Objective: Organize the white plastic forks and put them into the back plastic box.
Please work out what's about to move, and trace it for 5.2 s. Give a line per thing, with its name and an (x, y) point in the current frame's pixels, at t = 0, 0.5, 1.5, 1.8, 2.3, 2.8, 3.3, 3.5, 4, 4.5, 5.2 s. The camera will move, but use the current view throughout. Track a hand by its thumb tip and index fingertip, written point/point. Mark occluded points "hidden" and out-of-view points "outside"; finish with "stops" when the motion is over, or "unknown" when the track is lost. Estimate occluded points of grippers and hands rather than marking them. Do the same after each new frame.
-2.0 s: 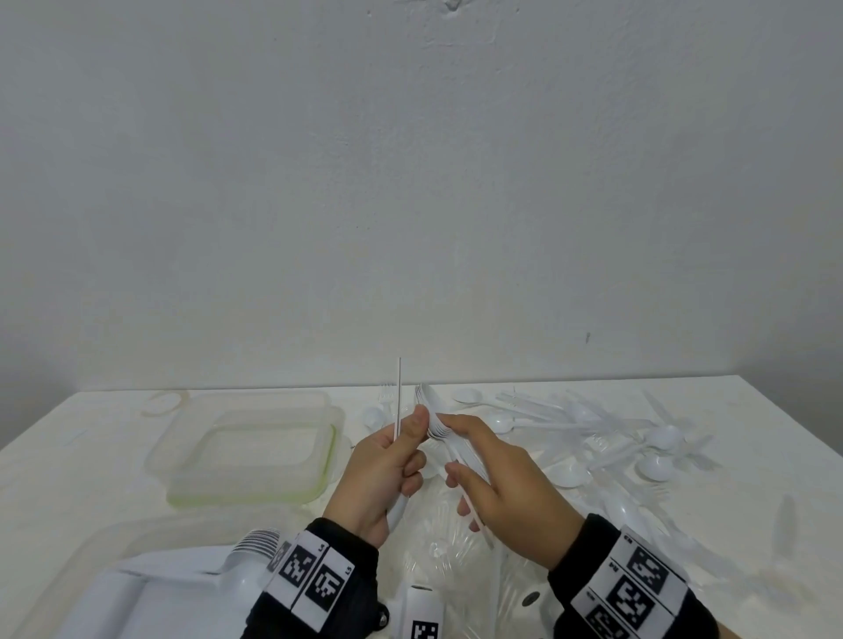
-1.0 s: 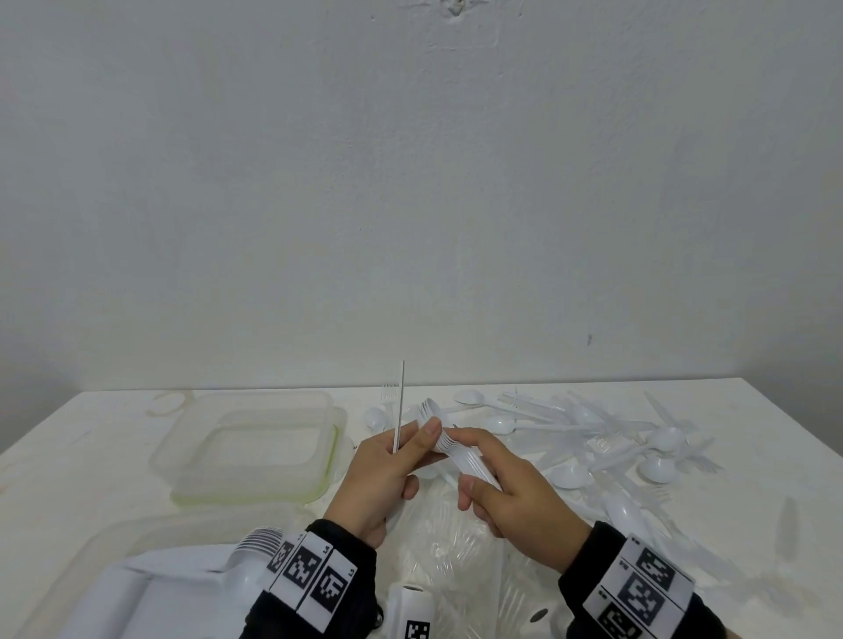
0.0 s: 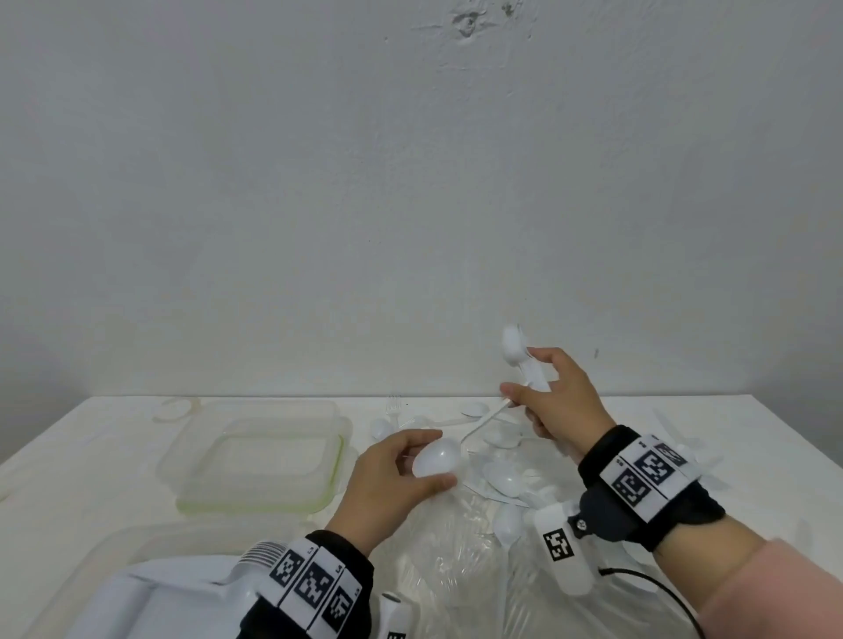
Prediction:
nested stack of white plastic spoons: (532, 372) (583, 406) (518, 501) (514, 507) (523, 515) (517, 492) (514, 514) (520, 528) (525, 500) (441, 445) (153, 609)
single white plastic spoon: (472, 432) (492, 456) hidden hidden hidden hidden hidden hidden hidden hidden hidden
left hand: (457, 477)/(441, 432) (454, 464)/(451, 434) (469, 458)/(476, 458) (463, 454)/(474, 465) (475, 461)/(486, 455) (502, 473)/(510, 479) (509, 477)/(514, 493) (530, 500)/(523, 521) (560, 478)/(533, 488) (437, 478)/(438, 428) outside/(116, 611)
right hand: (502, 383)/(520, 351) (560, 416)/(557, 391) (515, 513)/(481, 468) (523, 527)/(490, 460) (536, 530)/(489, 470) (540, 523)/(505, 463) (531, 543)/(505, 472) (553, 475)/(536, 427) (572, 414)/(544, 409) (510, 414)/(489, 398) (226, 589)/(219, 575)

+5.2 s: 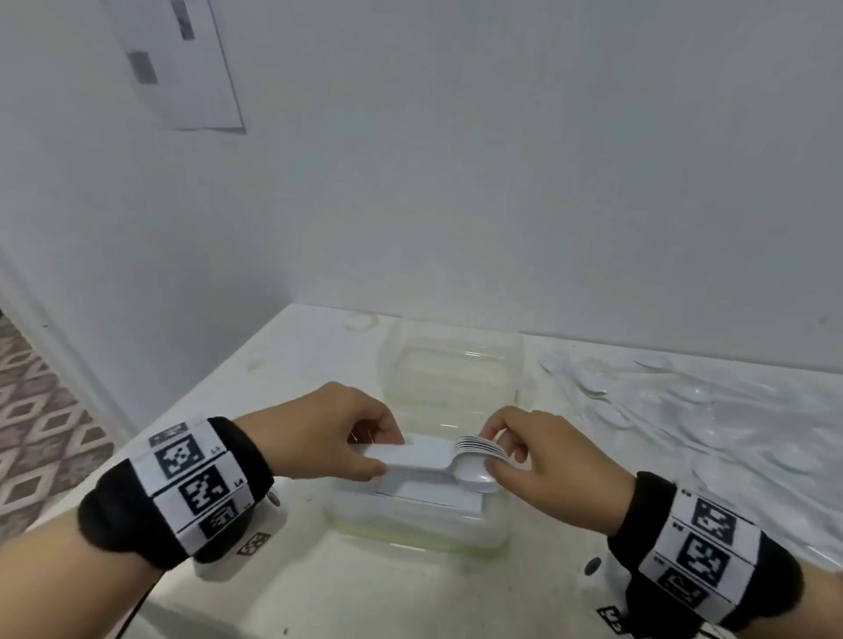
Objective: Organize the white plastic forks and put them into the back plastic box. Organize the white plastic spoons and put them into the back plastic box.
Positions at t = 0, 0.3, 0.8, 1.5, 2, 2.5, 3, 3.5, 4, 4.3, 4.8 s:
nested stack of white plastic spoons: (428, 456) (422, 476) (429, 453) (422, 450) (441, 444) stops
larger bunch of white plastic spoons: hidden hidden hidden hidden hidden hidden (635, 414) (696, 377) (841, 432) outside (823, 415)
smaller bunch of white plastic spoons: hidden hidden hidden hidden hidden hidden hidden hidden (686, 443) (672, 405) (566, 335)
left hand: (386, 466)/(402, 450) (394, 480)/(399, 464) (404, 458)/(412, 434) (403, 458)/(407, 424) (517, 420)/(504, 421) (650, 411)/(617, 396) (611, 416)/(579, 410) (649, 416)/(624, 392) (677, 442)/(672, 430) (659, 401)/(655, 405) (581, 352)/(545, 353)
right hand: (483, 455)/(478, 443) (474, 466)/(472, 465) (486, 494)/(491, 455) (446, 460)/(479, 440) (679, 411)/(688, 421) (659, 389)/(664, 395) (607, 406)/(629, 398) (668, 357)/(682, 368) (814, 419)/(835, 430) (827, 423)/outside (799, 399)/(822, 409)

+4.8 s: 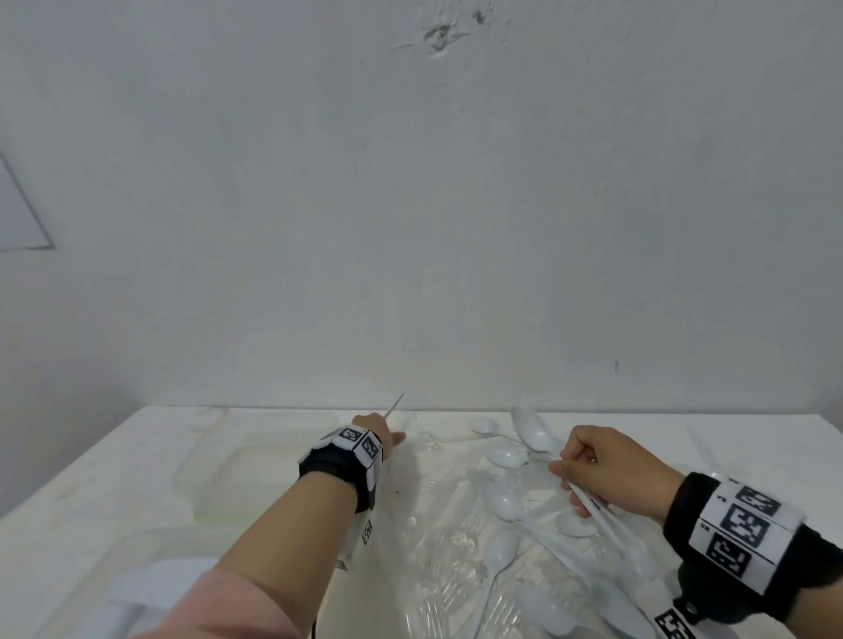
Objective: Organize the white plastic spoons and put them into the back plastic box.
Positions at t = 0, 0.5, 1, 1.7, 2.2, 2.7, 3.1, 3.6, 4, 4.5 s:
larger bunch of white plastic spoons: (569, 477) (574, 470) (541, 474) (553, 465) (550, 419) (513, 423) (519, 412) (535, 495) (544, 480) (562, 456)
smaller bunch of white plastic spoons: (390, 411) (387, 410) (391, 425) (402, 424) (402, 424) (404, 414) (408, 415) (424, 450) (440, 464) (442, 469)
left hand: (401, 428)/(374, 431) (415, 451)/(385, 444) (409, 458)/(395, 447) (412, 455)/(395, 456) (410, 451)/(394, 456) (426, 431)/(411, 434) (424, 423)/(412, 420) (440, 453)/(426, 447) (449, 461)/(440, 485) (455, 451)/(447, 463)
right hand: (551, 462)/(568, 470) (557, 459)/(576, 465) (525, 461)/(543, 466) (539, 454)/(556, 461) (555, 423)/(549, 425) (514, 438)/(528, 430) (521, 416)/(531, 423) (529, 512)/(539, 509) (541, 518)/(554, 517) (557, 466)/(554, 480)

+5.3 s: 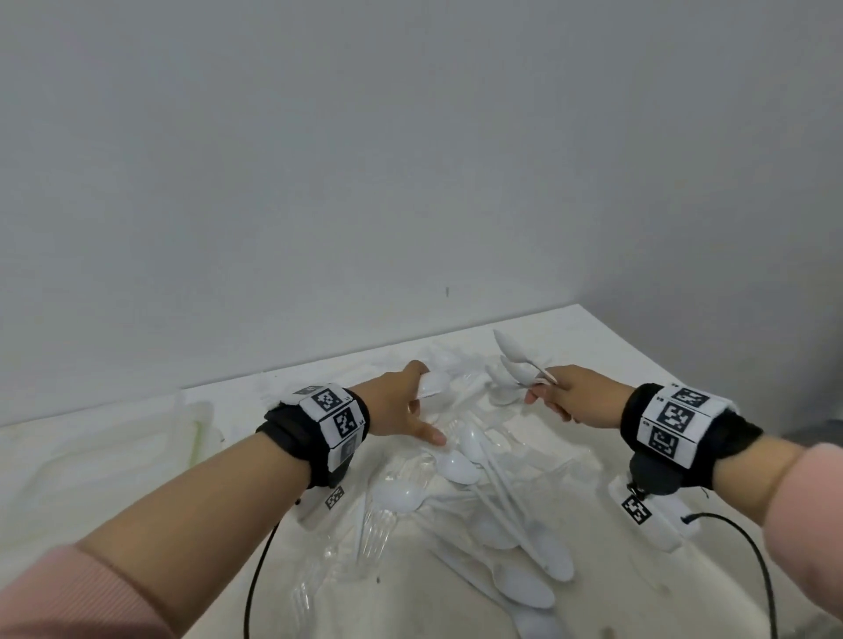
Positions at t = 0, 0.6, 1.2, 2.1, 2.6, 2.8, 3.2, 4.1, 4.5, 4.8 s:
larger bunch of white plastic spoons: (537, 375) (564, 401) (559, 424) (504, 441) (642, 438) (688, 463) (698, 476) (526, 352) (513, 362) (496, 360)
smaller bunch of white plastic spoons: (425, 389) (461, 448) (458, 421) (374, 420) (469, 434) (503, 448) (507, 451) (359, 375) (344, 384) (341, 407)
left hand: (448, 440)/(427, 382) (464, 487)/(470, 442) (471, 462)/(466, 424) (398, 427)/(366, 439) (476, 484)/(482, 445) (502, 499)/(513, 461) (504, 482)/(503, 462) (372, 400)/(361, 412) (352, 397)/(345, 415) (349, 418)/(343, 435)
right hand: (536, 384)/(530, 403) (562, 419)/(553, 434) (557, 442)/(553, 459) (496, 484)/(510, 478) (616, 482)/(652, 486) (654, 510)/(676, 511) (658, 514)/(674, 516) (522, 374)/(526, 364) (517, 390)/(521, 377) (492, 384)/(502, 378)

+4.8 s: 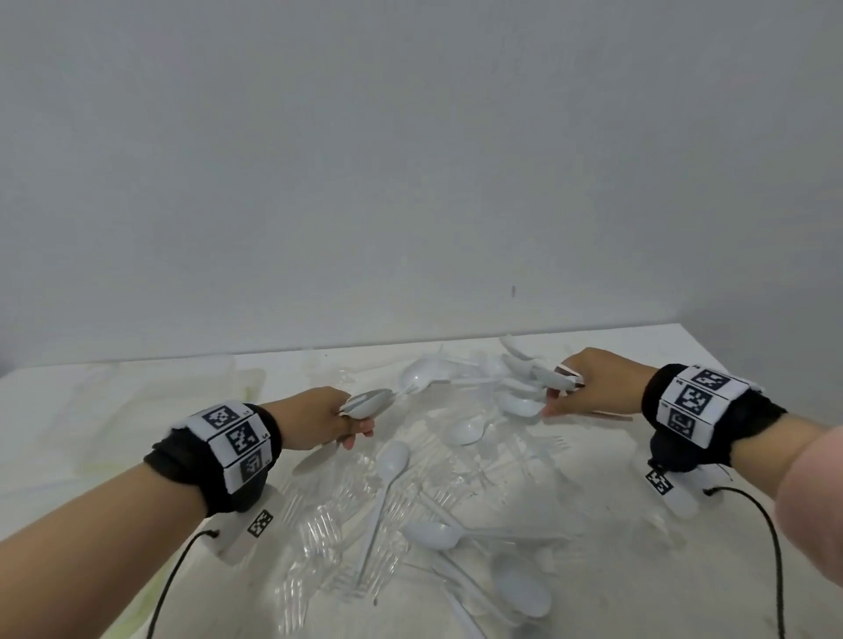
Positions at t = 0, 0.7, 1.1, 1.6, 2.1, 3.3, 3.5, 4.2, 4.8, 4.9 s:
larger bunch of white plastic spoons: (551, 381) (543, 456) (500, 485) (466, 500) (459, 395) (313, 422) (327, 418) (364, 409) (348, 420) (354, 419)
smaller bunch of white plastic spoons: (369, 404) (397, 425) (361, 410) (310, 426) (283, 392) (214, 425) (217, 423) (228, 426) (246, 430) (241, 432)
left hand: (374, 419)/(367, 435) (407, 473)/(377, 469) (384, 448)/(350, 451) (343, 458)/(309, 471) (331, 400)/(326, 418) (269, 394)/(237, 433) (269, 396)/(265, 414) (271, 401)/(305, 404) (301, 403)/(291, 432) (292, 402)/(304, 427)
right hand: (541, 408)/(555, 403) (537, 498)/(557, 497) (496, 524)/(498, 517) (465, 541)/(493, 525) (433, 428)/(468, 441) (269, 431)/(296, 446) (279, 440)/(303, 443) (330, 407)/(320, 444) (314, 419)/(324, 459) (319, 417)/(329, 451)

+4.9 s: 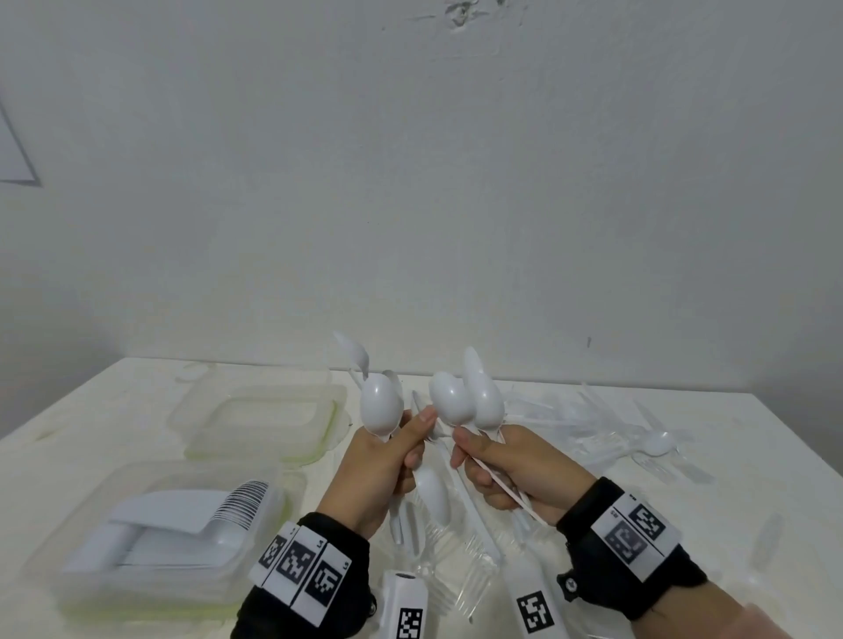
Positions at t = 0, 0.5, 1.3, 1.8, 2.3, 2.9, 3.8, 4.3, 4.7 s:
larger bunch of white plastic spoons: (482, 435) (479, 432) (486, 433) (488, 434) (482, 441) (490, 435) (479, 439) (488, 407) (459, 413)
smaller bunch of white plastic spoons: (386, 432) (374, 425) (383, 432) (382, 432) (371, 419) (368, 411) (372, 420) (373, 415) (394, 415)
left hand: (437, 411)/(433, 436) (419, 404)/(400, 435) (434, 411)/(422, 428) (432, 407)/(425, 417) (414, 390)/(410, 411) (411, 380)/(424, 402) (404, 395)/(417, 425) (405, 391)/(403, 419) (428, 395)/(419, 432)
right hand: (453, 428)/(454, 461) (460, 425)/(459, 453) (456, 441)/(455, 455) (452, 431)/(446, 453) (449, 447)/(430, 436) (457, 437)/(431, 416) (449, 443)/(430, 422) (479, 411)/(467, 407) (453, 417)/(442, 437)

